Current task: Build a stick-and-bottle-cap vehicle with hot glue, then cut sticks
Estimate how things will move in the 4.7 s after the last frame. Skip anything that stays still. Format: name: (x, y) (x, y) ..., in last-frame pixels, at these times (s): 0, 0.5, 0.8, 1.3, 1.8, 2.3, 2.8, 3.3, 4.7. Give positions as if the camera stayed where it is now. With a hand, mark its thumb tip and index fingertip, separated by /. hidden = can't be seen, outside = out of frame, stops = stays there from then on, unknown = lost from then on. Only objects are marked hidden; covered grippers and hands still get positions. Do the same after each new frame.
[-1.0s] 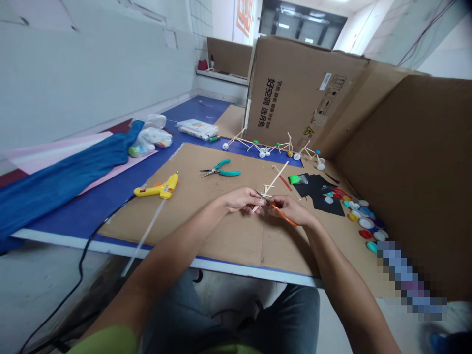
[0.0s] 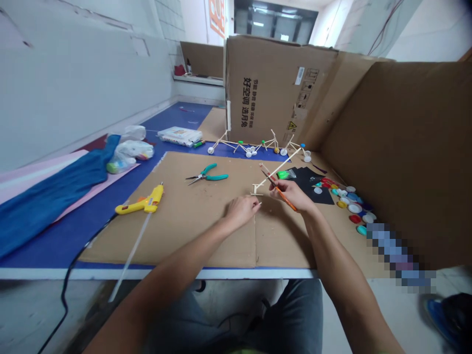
orange-handled scissors: (280, 193) (268, 198) (263, 201) stops
long wooden stick: (279, 168) (269, 174) (266, 176) (267, 175) (264, 175) (266, 174) stops
left hand: (258, 206)/(258, 208) (253, 194)/(252, 186) (248, 191)/(250, 195) (248, 192)/(251, 196) (251, 189)/(248, 196) (247, 189)/(248, 192) (247, 189)/(249, 194) (251, 185)/(248, 194) (252, 184)/(248, 192)
right hand: (272, 195)/(272, 192) (260, 201)/(261, 198) (255, 204)/(256, 202) stops

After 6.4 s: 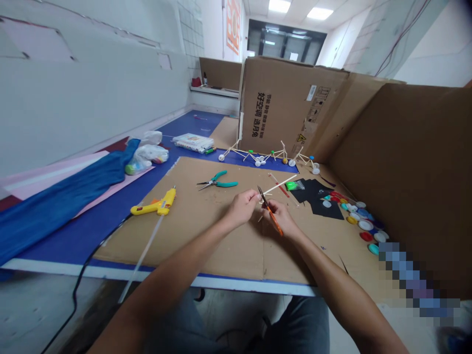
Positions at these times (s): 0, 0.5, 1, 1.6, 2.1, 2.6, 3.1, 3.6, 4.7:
orange-handled scissors: (271, 212) (270, 212) (270, 213) (269, 213) (269, 213) (270, 212) (278, 211) (299, 201) (311, 209)
long wooden stick: (277, 186) (276, 186) (277, 186) (278, 185) (278, 185) (276, 187) (276, 184) (276, 184) (295, 205)
right hand: (257, 211)/(264, 212) (259, 211)/(264, 212) (260, 212)/(265, 213) (259, 213)/(265, 214) (259, 212)/(264, 214) (258, 212)/(264, 213) (264, 214)/(268, 209) (302, 208)/(301, 197) (271, 200)/(269, 202)

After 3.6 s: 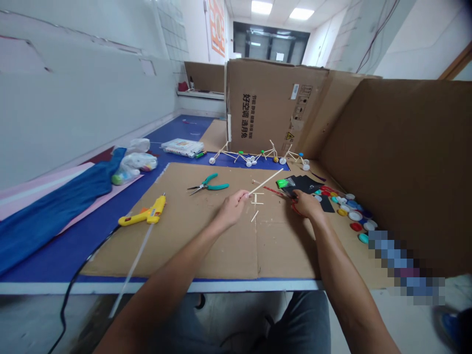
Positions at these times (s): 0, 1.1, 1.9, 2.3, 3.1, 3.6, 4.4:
orange-handled scissors: (291, 198) (299, 205) stops
long wooden stick: (265, 183) (286, 201) (298, 203) stops
short wooden stick piece: (255, 216) (255, 216) (255, 216) (255, 216) (255, 216) (249, 209) (248, 202)
left hand: (247, 195)/(251, 198) (248, 202)/(248, 208) (254, 210)/(253, 215) (243, 197)/(246, 199) (256, 212)/(254, 217) (251, 207)/(249, 211) (246, 201)/(244, 205)
right hand: (293, 204)/(292, 193) (261, 198)/(260, 201) (262, 197)/(263, 206) (261, 213)/(255, 212) (255, 204)/(255, 204) (272, 189)/(275, 196) (267, 223)/(265, 224)

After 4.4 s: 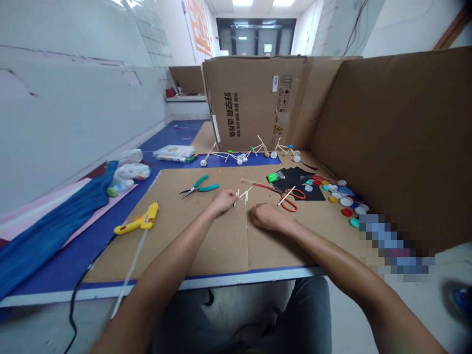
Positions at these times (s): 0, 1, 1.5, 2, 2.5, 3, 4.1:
left hand: (236, 199)/(235, 202) (239, 200)/(239, 202) (239, 197)/(241, 199) (244, 251)/(245, 253) (245, 249)/(246, 251) (246, 248)/(247, 250) (237, 249)/(238, 252)
right hand: (257, 217)/(257, 218) (250, 217)/(249, 220) (250, 216)/(250, 218) (254, 216)/(253, 221) (251, 220)/(251, 220) (266, 210)/(266, 212) (244, 276)/(242, 282)

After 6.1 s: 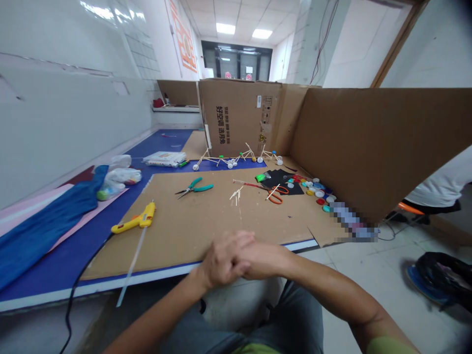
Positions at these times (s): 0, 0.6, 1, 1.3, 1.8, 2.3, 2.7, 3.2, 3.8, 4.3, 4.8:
orange-handled scissors: (271, 193) (271, 193) (271, 193) (271, 193) (271, 193) (267, 191) (269, 189) (260, 174) (257, 176) (255, 178) (244, 192)
long wooden stick: (273, 192) (272, 187) (253, 190) (243, 193) (236, 193) (236, 196) (234, 201) (239, 190) (237, 194) (231, 182) (238, 186)
left hand: (242, 249)/(246, 236) (242, 207)/(242, 212) (238, 197)/(239, 192) (238, 199)/(241, 203) (236, 198)/(240, 198) (237, 200)/(239, 199) (238, 199)/(239, 198) (240, 195)/(242, 197) (234, 197)/(236, 198) (224, 189)/(226, 190) (232, 193)/(234, 198)

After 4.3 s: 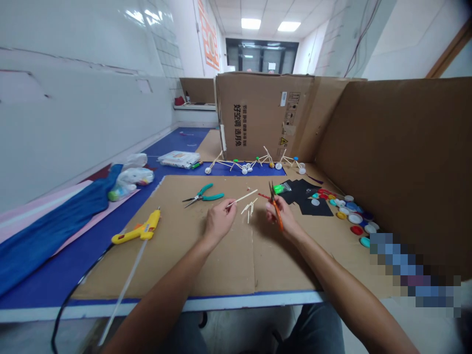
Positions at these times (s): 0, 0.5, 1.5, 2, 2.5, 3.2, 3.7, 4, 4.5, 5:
orange-handled scissors: (277, 208) (260, 224) (263, 229) (262, 229) stops
long wooden stick: (243, 198) (252, 204) (246, 216) stops
left hand: (235, 205)/(238, 205) (244, 211)/(247, 216) (247, 217)/(248, 221) stops
right hand: (262, 207)/(268, 204) (247, 228)/(255, 222) (249, 235)/(256, 228) (250, 236)/(257, 229) (250, 235)/(257, 228) (252, 234)/(256, 232) stops

